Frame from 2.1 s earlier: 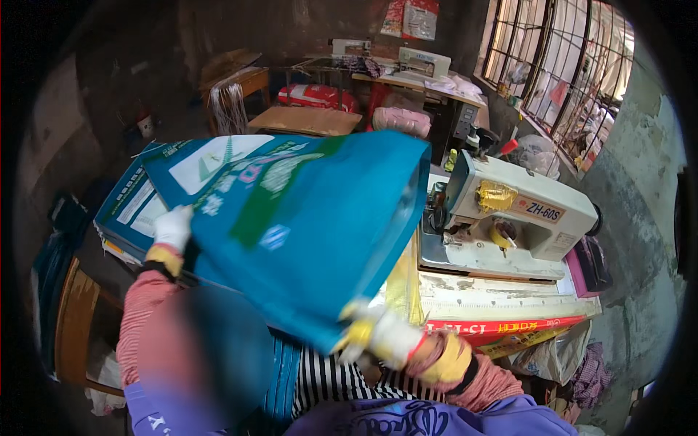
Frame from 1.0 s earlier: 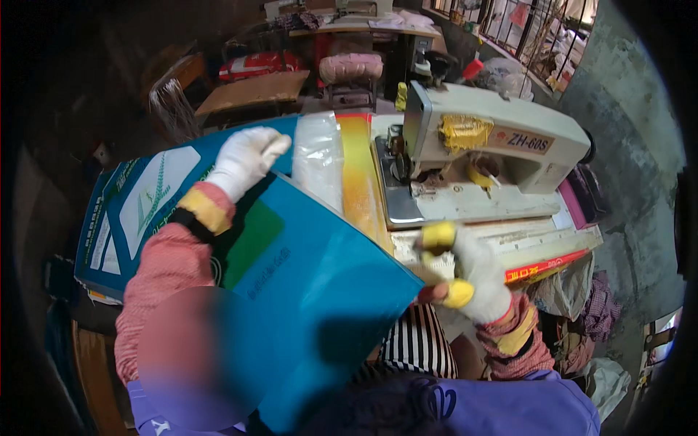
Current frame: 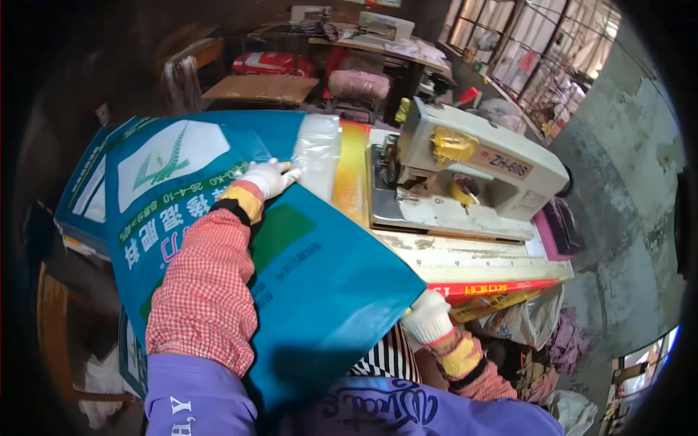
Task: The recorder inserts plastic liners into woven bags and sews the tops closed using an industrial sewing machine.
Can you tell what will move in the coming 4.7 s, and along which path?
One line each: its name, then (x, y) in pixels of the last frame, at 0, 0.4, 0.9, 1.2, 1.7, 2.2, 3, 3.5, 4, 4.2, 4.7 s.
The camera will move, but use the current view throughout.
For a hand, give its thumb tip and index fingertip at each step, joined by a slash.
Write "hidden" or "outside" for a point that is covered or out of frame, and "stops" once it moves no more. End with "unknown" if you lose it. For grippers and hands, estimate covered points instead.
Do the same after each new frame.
teal woven fertilizer bag: (256, 256) (239, 242) (197, 232) (174, 224) (163, 223) (174, 222) (64, 317) (165, 368) (165, 363) (168, 352) (170, 306)
clear plastic liner: (318, 153) (318, 153) (318, 153) (318, 153) (318, 153) (318, 153) (318, 153) (318, 153) (318, 153) (318, 153) (306, 209)
left hand: (301, 172)/(288, 165) (314, 175)/(295, 161) (250, 260)/(234, 222) (196, 340)/(171, 328) (208, 355)/(215, 349) (205, 348)/(215, 348) (98, 408)/(102, 407) outside (221, 435)/outside (198, 415)/(188, 420) (291, 239)/(287, 226)
right hand: (394, 303)/(401, 297) (356, 341)/(360, 322) (347, 329)/(345, 315) (336, 313)/(331, 303) (362, 253)/(347, 249) (333, 221)/(330, 208) (141, 274)/(147, 273) (240, 325)/(244, 325) (247, 279)/(235, 277) (271, 294)/(267, 285) (285, 348)/(271, 342)

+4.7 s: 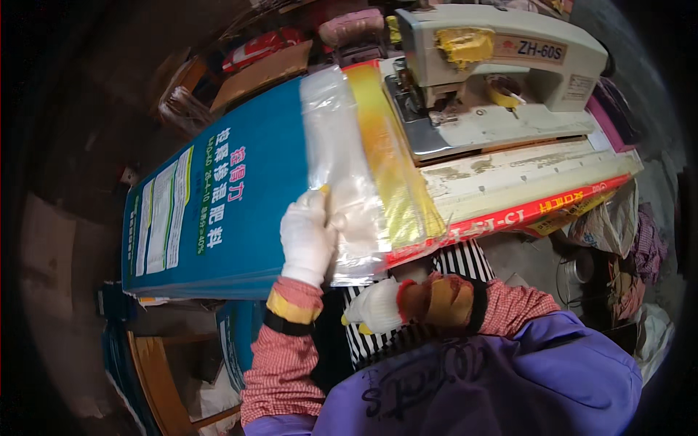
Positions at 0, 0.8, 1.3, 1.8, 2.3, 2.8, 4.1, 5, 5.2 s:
teal woven fertilizer bag: (224, 196) (226, 199) (223, 203) (222, 196) (218, 198) (215, 197) (215, 192) (236, 267) (235, 276)
clear plastic liner: (340, 174) (342, 183) (337, 180) (339, 168) (335, 192) (335, 183) (284, 186) (304, 255) (316, 288)
left hand: (335, 213)/(326, 201) (327, 304)/(334, 298) (329, 308)/(340, 301) (313, 196)/(312, 202) (310, 199)/(301, 202) (309, 177)/(301, 173) (222, 222)/(234, 215) (282, 140)/(294, 115) (313, 144)/(318, 140)
right hand: (366, 323)/(352, 320) (337, 172)/(355, 183) (338, 179)/(342, 199) (305, 179)/(317, 182) (306, 158)/(312, 166) (285, 165)/(301, 171) (277, 164)/(275, 157) (234, 205)/(246, 176) (263, 242)/(269, 231)

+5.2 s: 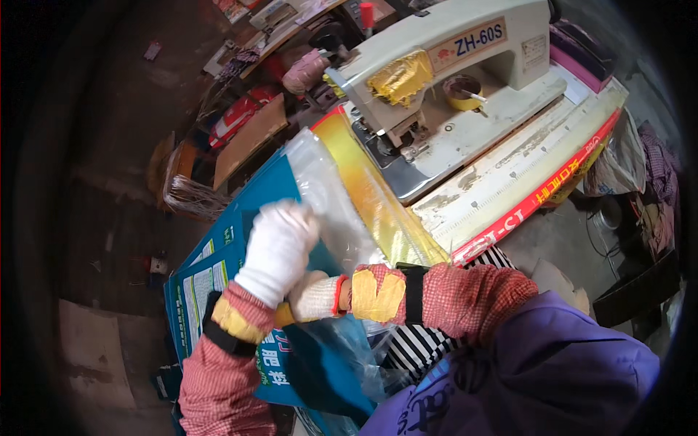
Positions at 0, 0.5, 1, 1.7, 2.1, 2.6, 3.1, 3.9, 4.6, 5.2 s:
teal woven fertilizer bag: (284, 343) (262, 302) (309, 303) (321, 298) (308, 315) (397, 287) (397, 279) (341, 227) (309, 265) (346, 206)
clear plastic liner: (349, 343) (282, 287) (330, 237) (334, 231) (308, 261) (414, 228) (414, 224) (366, 161) (357, 221) (397, 187)
left hand: (302, 231)/(305, 226) (203, 145)/(200, 150) (221, 104)/(225, 102) (227, 103)/(235, 97) (217, 117)/(217, 114) (352, 155)/(356, 148) (360, 147)/(367, 139) (305, 88)/(306, 81) (461, 199)/(450, 196) (452, 352)/(445, 348)
right hand: (293, 319)/(296, 307) (329, 365)/(332, 361) (411, 269)/(413, 235) (388, 260)/(382, 241) (360, 279)/(359, 267) (485, 274)/(475, 279) (491, 268)/(482, 247) (404, 188)/(396, 180) (388, 191)/(384, 182) (414, 244)/(414, 235)

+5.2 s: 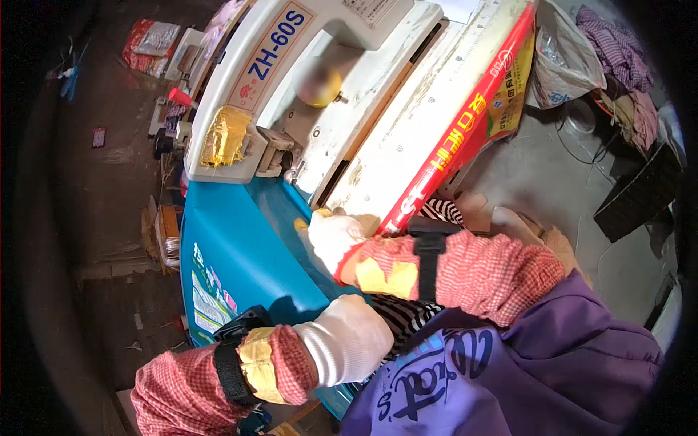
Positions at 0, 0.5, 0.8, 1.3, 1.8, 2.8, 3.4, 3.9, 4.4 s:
teal woven fertilizer bag: (245, 256) (217, 245) (223, 253) (225, 248) (225, 264) (198, 239) (194, 271) (175, 268) (224, 296)
clear plastic liner: (284, 218) (261, 237) (260, 201) (258, 208) (245, 223) (246, 192) (206, 239) hidden hidden
left hand: (359, 357)/(353, 354) (264, 341)/(251, 335) (344, 329)/(335, 330) (332, 323)/(317, 319) (357, 325)/(349, 322) (295, 224)/(293, 222) (166, 357)/(159, 355) (197, 326)/(182, 316) (226, 371)/(208, 363)
right hand: (339, 248)/(337, 239) (316, 201)/(313, 194) (304, 223)/(306, 217) (295, 245)/(283, 232) (318, 244)/(302, 257) (300, 216)/(299, 200) (258, 247)/(255, 238) (223, 233)/(210, 206) (311, 254)/(310, 245)

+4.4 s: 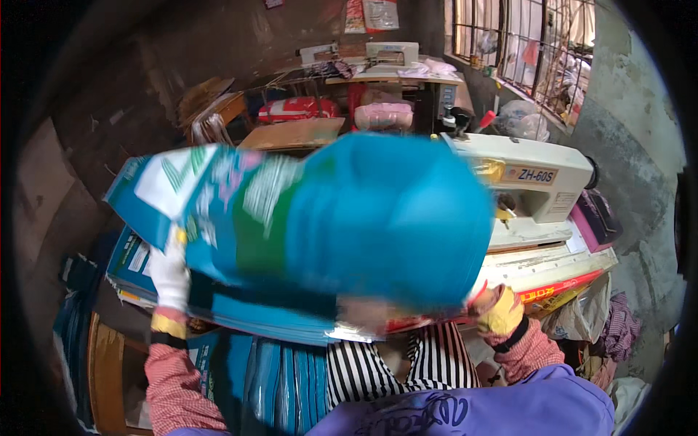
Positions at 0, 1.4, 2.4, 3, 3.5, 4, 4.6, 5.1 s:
teal woven fertilizer bag: (316, 218) (271, 299) (222, 362) (235, 353) (152, 397) (227, 407) (234, 386) (235, 350)
clear plastic liner: (360, 318) (360, 318) (360, 318) (360, 318) (360, 318) (360, 318) (360, 318) (364, 252)
left hand: (176, 256)/(176, 228) (281, 393)/(289, 385) outside/(258, 432) (203, 417)/(213, 405) outside outside (246, 422)/(236, 423) (341, 283)/(341, 278)
right hand: (433, 276)/(430, 271) (379, 274)/(367, 268) (387, 314)/(380, 316) (362, 263)/(350, 250) (210, 320)/(211, 318) (286, 346)/(288, 341) (322, 350)/(315, 339) (372, 341)/(361, 341)

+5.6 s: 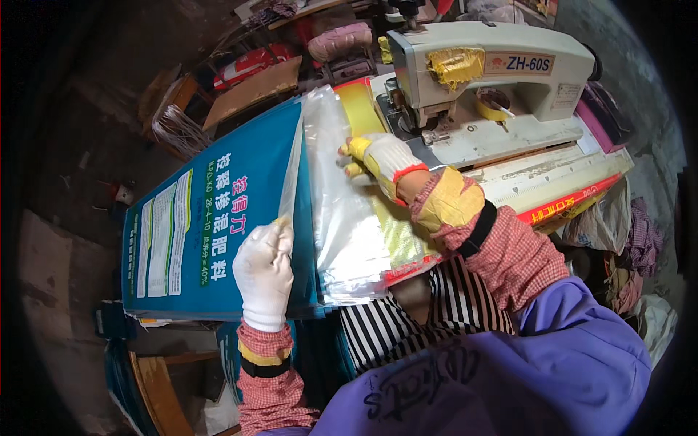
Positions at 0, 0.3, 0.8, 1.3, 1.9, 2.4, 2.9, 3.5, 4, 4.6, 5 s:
teal woven fertilizer bag: (218, 218) (218, 218) (220, 215) (198, 215) (222, 234) (219, 257) (234, 301) (207, 244) (274, 241) (280, 250) (274, 243)
clear plastic liner: (327, 202) (335, 197) (330, 200) (265, 178) (253, 255) (302, 259) (315, 325) (278, 224) (377, 166) (383, 192) (364, 171)
left hand: (288, 233)/(289, 224) (343, 248)/(333, 250) (299, 174)/(298, 176) (236, 182)/(232, 186) (178, 228)/(175, 229) (317, 353)/(314, 351) (297, 209)/(299, 204) (260, 41)/(256, 39) (311, 14)/(309, 16) (329, 15)/(325, 16) (312, 20)/(315, 15)
right hand: (344, 139)/(342, 153) (330, 162)/(334, 172) (294, 166)/(302, 175) (254, 201)/(256, 144) (268, 197)/(272, 191) (268, 145)/(266, 176) (267, 288)/(259, 277) (252, 316)/(248, 307) (421, 302)/(417, 293) (435, 211)/(425, 187) (397, 235)/(396, 223)

